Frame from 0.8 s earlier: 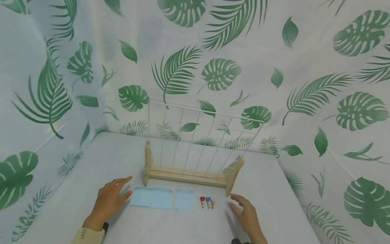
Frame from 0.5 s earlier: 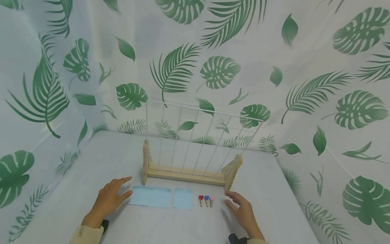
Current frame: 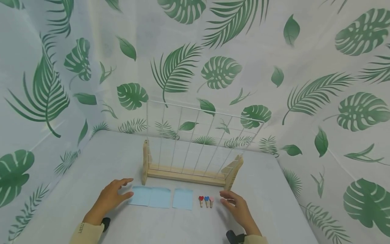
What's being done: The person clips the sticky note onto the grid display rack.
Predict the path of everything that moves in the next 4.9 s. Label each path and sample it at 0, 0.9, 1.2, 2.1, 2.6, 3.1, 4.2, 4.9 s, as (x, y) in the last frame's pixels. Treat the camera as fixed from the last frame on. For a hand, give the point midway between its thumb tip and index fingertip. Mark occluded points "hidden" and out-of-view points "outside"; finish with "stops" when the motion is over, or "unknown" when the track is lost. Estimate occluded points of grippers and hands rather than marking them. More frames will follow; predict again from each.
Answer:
wooden clip with red heart: (201, 201) (201, 201) (201, 201) (201, 201) (200, 199) (201, 199) (203, 193) (204, 190)
right hand: (226, 196) (218, 194) (216, 193) (209, 195) (206, 197) (207, 198) (208, 193) (210, 189)

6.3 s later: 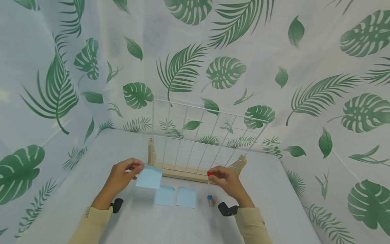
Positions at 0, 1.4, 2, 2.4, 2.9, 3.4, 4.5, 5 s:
light blue sticky note: (149, 177) (160, 164) (163, 158) (165, 153) (166, 149) (166, 147) (169, 139) (168, 135)
wooden clip with red heart: (210, 176) (211, 166) (207, 160) (205, 156) (203, 151) (201, 149) (195, 138) (192, 135)
left hand: (150, 166) (160, 152) (162, 147) (163, 142) (165, 138) (165, 136) (167, 128) (167, 124)
right hand: (215, 176) (216, 167) (213, 160) (212, 155) (210, 151) (209, 148) (203, 137) (199, 134)

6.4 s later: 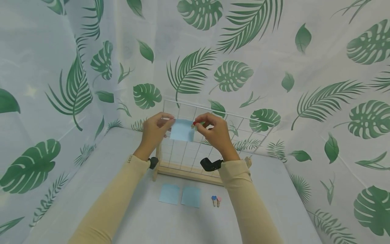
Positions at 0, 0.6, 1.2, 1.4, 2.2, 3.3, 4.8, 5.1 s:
wooden clip with red heart: (194, 125) (192, 119) (188, 116) stops
left hand: (181, 119) (182, 118) (182, 117) (182, 117) (182, 116) (177, 121) (178, 138) (178, 140)
right hand: (203, 123) (201, 118) (197, 113) (195, 113) (197, 113) (201, 126) (211, 141) (213, 144)

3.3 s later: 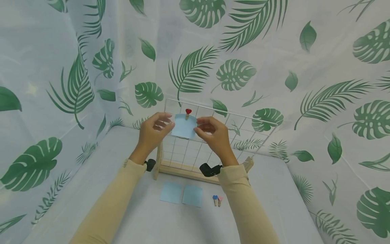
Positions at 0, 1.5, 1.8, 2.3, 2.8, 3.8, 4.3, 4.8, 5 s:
left hand: (179, 120) (179, 137) (180, 139) (181, 141) (183, 143) (185, 150) (186, 154) (185, 157) (184, 158)
right hand: (202, 126) (213, 141) (214, 144) (218, 147) (221, 151) (226, 160) (229, 165) (230, 169) (230, 171)

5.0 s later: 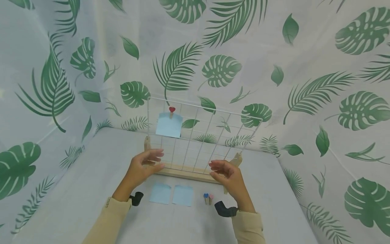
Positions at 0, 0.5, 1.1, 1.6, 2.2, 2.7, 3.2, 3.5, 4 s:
left hand: (170, 158) (170, 162) (168, 167) (167, 170) (167, 173) (167, 175) (166, 178) (164, 178) (161, 180)
right hand: (217, 168) (217, 171) (216, 176) (215, 178) (214, 180) (215, 181) (214, 185) (213, 188) (213, 191)

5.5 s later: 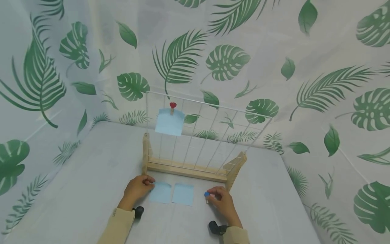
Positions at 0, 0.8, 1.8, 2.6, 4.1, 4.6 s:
light blue sticky note: (160, 192) (160, 194) (159, 191) (161, 186) (165, 181) (168, 179)
wooden clip with blue heart: (207, 196) (208, 196) (213, 187) (215, 184) (220, 176) (222, 174)
left hand: (161, 183) (160, 183) (159, 179) (162, 174) (166, 167) (167, 165)
right hand: (214, 194) (215, 193) (218, 185) (220, 182) (226, 174) (228, 172)

